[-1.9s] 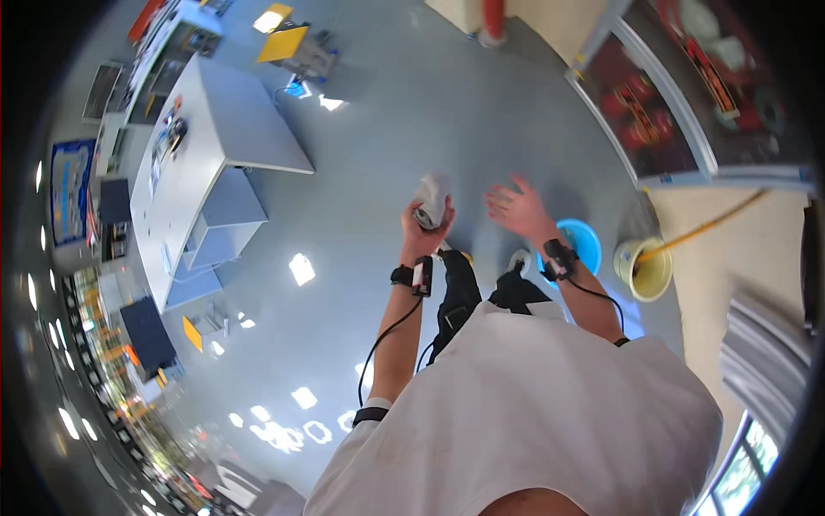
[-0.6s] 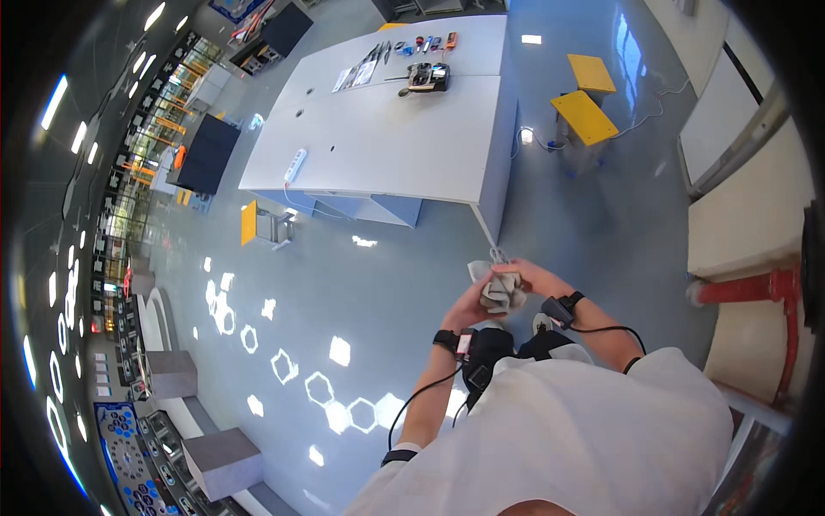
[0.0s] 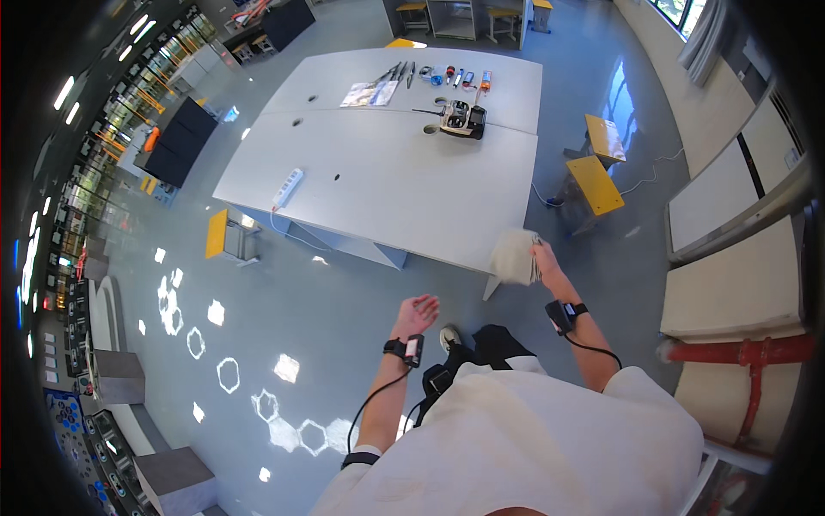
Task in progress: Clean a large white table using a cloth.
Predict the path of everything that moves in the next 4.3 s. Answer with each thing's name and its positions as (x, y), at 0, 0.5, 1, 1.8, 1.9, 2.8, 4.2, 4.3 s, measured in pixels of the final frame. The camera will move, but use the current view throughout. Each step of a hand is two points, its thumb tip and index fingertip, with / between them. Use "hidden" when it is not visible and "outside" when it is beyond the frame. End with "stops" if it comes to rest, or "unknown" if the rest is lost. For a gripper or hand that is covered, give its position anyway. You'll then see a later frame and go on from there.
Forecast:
light gray cloth: (514, 257) (507, 261) (527, 203) (489, 256) (487, 261) (518, 160) (424, 187) (418, 186)
left hand: (420, 299)/(429, 295) (423, 275)/(431, 281) (414, 289)/(406, 294) (401, 278)/(420, 283) (401, 279)/(420, 284) (408, 286)/(426, 290) (331, 252)/(346, 260) (330, 252)/(345, 259)
right hand: (527, 255)/(518, 247) (493, 264)/(493, 241) (512, 203)/(517, 179) (474, 269)/(472, 241) (474, 277)/(470, 249) (504, 158)/(511, 139) (408, 185)/(418, 162) (400, 185)/(410, 162)

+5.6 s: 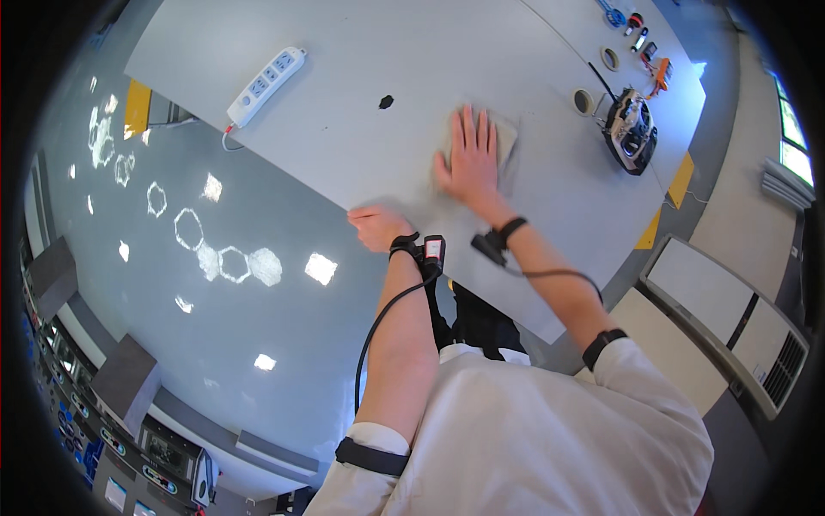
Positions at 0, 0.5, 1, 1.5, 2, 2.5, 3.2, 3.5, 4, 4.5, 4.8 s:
light gray cloth: (477, 152) (416, 59) (479, 181) (491, 236) (522, 43) (537, 73) (410, 186) (412, 123) (497, 5) (390, 142) (444, 178)
left hand: (351, 210)/(365, 215) (353, 208)/(364, 211) (350, 200)/(364, 203) (354, 203)/(368, 206) (357, 210)/(367, 213) (352, 220)/(367, 224) (279, 176)/(302, 173) (266, 147)/(292, 152) (263, 159)/(284, 165) stops
right hand: (441, 155)/(460, 112) (373, 68)/(400, 25) (448, 196)/(457, 153) (461, 255)/(468, 213) (495, 40)/(508, 7) (513, 54)/(549, 40) (375, 195)/(398, 153) (379, 132)/(399, 86) outside (353, 161)/(371, 115) (412, 189)/(430, 144)

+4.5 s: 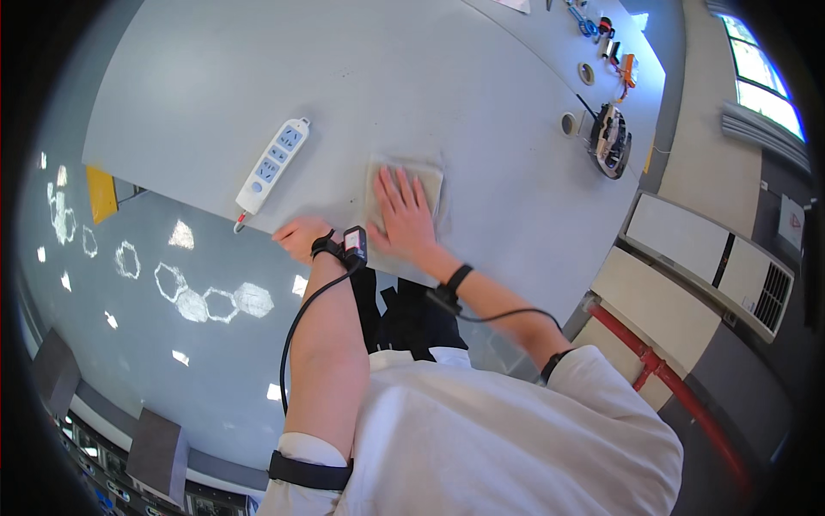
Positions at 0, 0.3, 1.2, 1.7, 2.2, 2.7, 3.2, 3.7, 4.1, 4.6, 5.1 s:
light gray cloth: (405, 200) (458, 222) (387, 154) (471, 264) (550, 214) (453, 137) (430, 168) (442, 174) (415, 106) (380, 30) (265, 142)
white power strip: (273, 164) (273, 164) (273, 164) (273, 164) (273, 164) (273, 164) (273, 164) (285, 159) (274, 158) (179, 202) (169, 202)
left hand: (275, 232)/(295, 231) (275, 237)/(299, 234) (273, 230)/(297, 228) (266, 228)/(293, 225) (269, 236)/(297, 231) (271, 234)/(294, 231) (277, 235)/(293, 234) (314, 185)/(291, 163) (286, 180)/(258, 154) (204, 228)/(183, 219) (191, 223)/(171, 217)
right hand: (372, 224)/(381, 177) (429, 236)/(439, 193) (349, 171)/(363, 125) (442, 272)/(462, 237) (536, 201)/(565, 186) (414, 146)/(438, 105) (399, 185)/(411, 141) (404, 175)/(426, 142) unknown

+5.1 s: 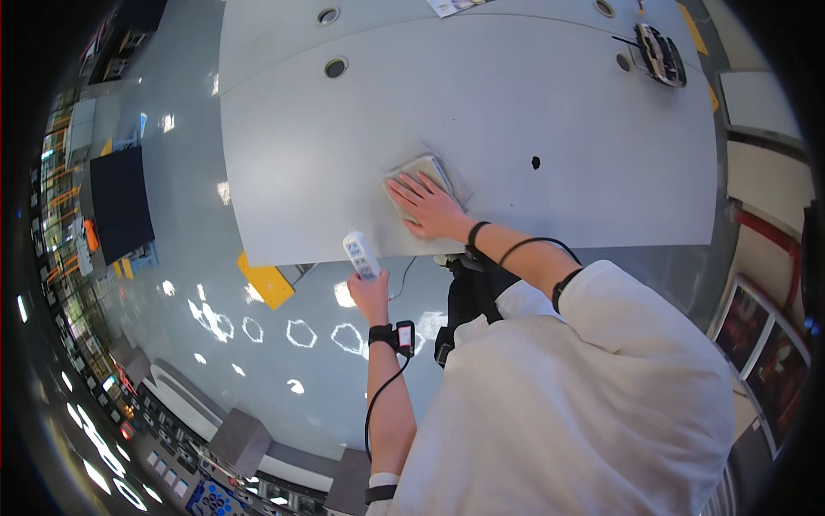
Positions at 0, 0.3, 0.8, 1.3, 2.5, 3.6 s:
light gray cloth: (419, 190) (510, 196) (578, 143) (447, 70) (383, 157) (348, 188)
white power strip: (363, 261) (407, 199) (441, 195) (422, 211) stops
left hand: (383, 271)/(362, 273) (423, 215)/(396, 214) (452, 215)/(420, 212) (375, 259)/(361, 267) (279, 228)/(265, 234) unknown
right hand: (408, 223)/(393, 189) (494, 224)/(489, 188) (552, 144)/(567, 115) (415, 82)/(428, 46) (364, 169)/(359, 137) (325, 190)/(338, 163)

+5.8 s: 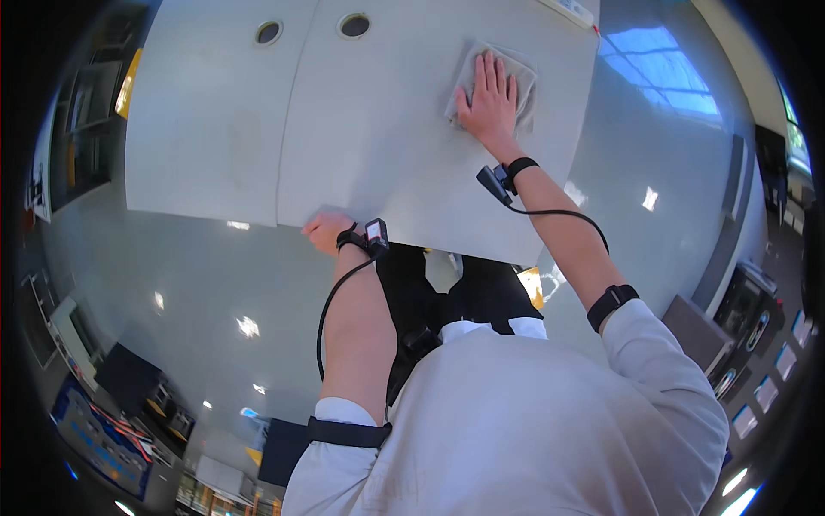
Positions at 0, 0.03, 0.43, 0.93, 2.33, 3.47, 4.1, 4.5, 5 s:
light gray cloth: (494, 88) (490, 90) (472, 203) (523, 185) (520, 159) (431, 186) outside outside (490, 103)
left hand: (304, 228)/(331, 225) (303, 229)/(328, 227) (308, 224)/(337, 225) (314, 234)/(338, 229) (334, 228)/(352, 225) (313, 232)/(345, 227) (330, 241)/(349, 238) (330, 238)/(348, 238) (319, 238)/(340, 237)
right hand: (462, 88)/(484, 56) (458, 93)/(480, 60) (438, 207)/(464, 174) (495, 174)/(522, 146) (497, 150)/(533, 131) (407, 209)/(407, 167) (422, 6)/outside outside (460, 120)/(475, 78)

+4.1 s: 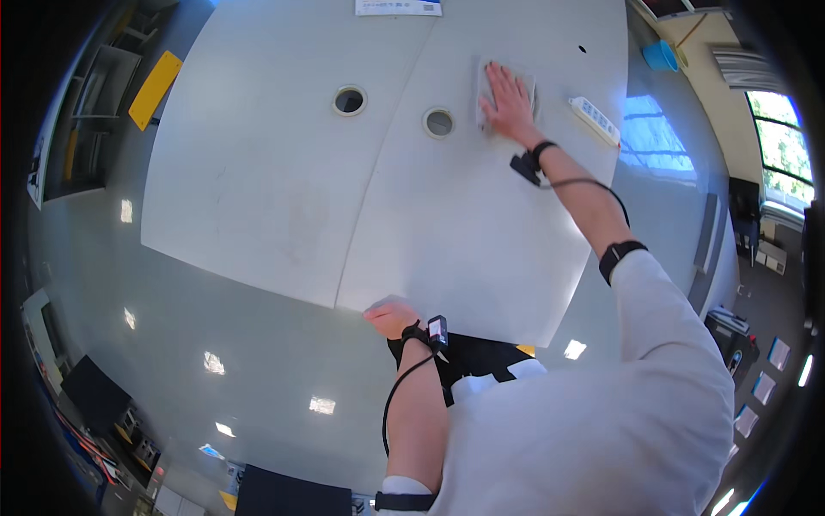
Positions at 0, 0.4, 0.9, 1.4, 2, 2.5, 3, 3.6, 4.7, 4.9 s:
light gray cloth: (507, 95) (482, 72) (528, 207) (473, 274) (417, 143) (450, 63) (537, 117) (398, 275) (552, 317) (564, 305)
left hand: (364, 312)/(377, 309) (362, 309)/(375, 308) (356, 310)/(371, 309) (348, 314)/(355, 312) (359, 307)/(365, 305) (281, 294)/(295, 294) (279, 300)/(297, 297) (280, 295)/(293, 295) (305, 290)/(297, 290) (293, 284)/(280, 292)
right hand: (481, 99)/(490, 65) (455, 75)/(459, 43) (500, 218)/(520, 183) (450, 305)/(450, 268) (385, 146)/(404, 108) (423, 53)/(446, 29) (519, 111)/(539, 90) (373, 307)/(372, 268) (541, 310)/(568, 298) (556, 293)/(583, 290)

